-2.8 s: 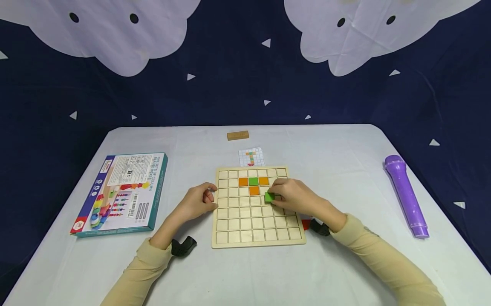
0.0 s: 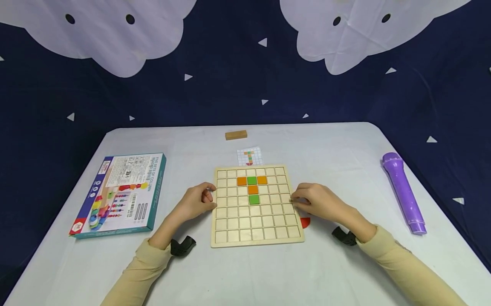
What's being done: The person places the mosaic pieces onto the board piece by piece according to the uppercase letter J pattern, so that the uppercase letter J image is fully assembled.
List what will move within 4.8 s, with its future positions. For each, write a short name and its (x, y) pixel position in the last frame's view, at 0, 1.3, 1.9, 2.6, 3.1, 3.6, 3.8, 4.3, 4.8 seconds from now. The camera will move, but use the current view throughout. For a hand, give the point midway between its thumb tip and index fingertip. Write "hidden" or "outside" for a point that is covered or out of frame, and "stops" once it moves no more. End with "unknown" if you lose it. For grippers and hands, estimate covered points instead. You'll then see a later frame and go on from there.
orange square tile: hidden (312, 209) (313, 209) (300, 206) (283, 206) (271, 206) (266, 207) (258, 209) (254, 210)
right hand: (294, 203) (312, 209) (315, 213) (302, 209) (283, 209) (272, 209) (268, 210) (261, 212) (254, 213)

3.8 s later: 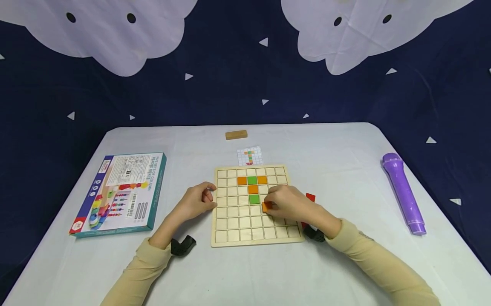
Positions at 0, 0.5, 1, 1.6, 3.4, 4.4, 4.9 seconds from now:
orange square tile: (266, 207) (258, 209) stops
red quarter-circle tile: hidden hidden hidden hidden (305, 223) (291, 218) (272, 219)
right hand: (269, 210) (261, 212) (254, 213) (271, 207) (306, 226) (292, 221) (274, 222)

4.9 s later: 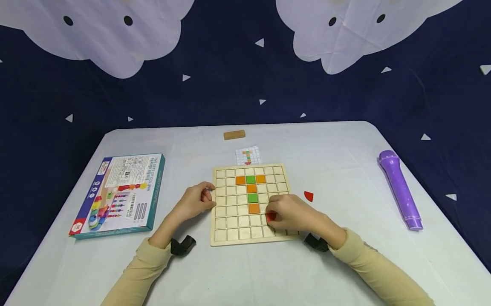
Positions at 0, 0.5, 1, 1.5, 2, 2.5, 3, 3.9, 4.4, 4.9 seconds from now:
red quarter-circle tile: (271, 218) (263, 219) (256, 220) stops
red quarter-circle tile: (308, 196) (308, 196) (308, 196) (308, 196) (308, 196) hidden hidden (309, 195) (307, 196) (297, 196)
right hand: (272, 220) (264, 224) (256, 223) (253, 223) (259, 218) (280, 208) (296, 201) (310, 199) (309, 199) (298, 199)

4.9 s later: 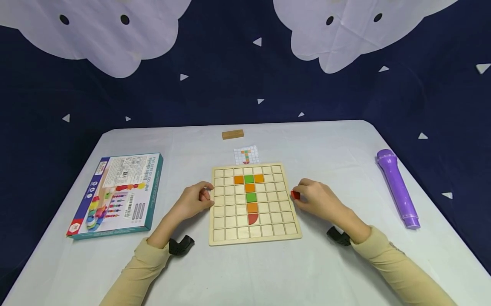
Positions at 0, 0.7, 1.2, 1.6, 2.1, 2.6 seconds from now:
red quarter-circle tile: (295, 196) (271, 202) (256, 209) (248, 214) (243, 218) (242, 219)
right hand: (296, 198) (272, 205) (258, 211) (252, 217) (246, 221) (245, 222)

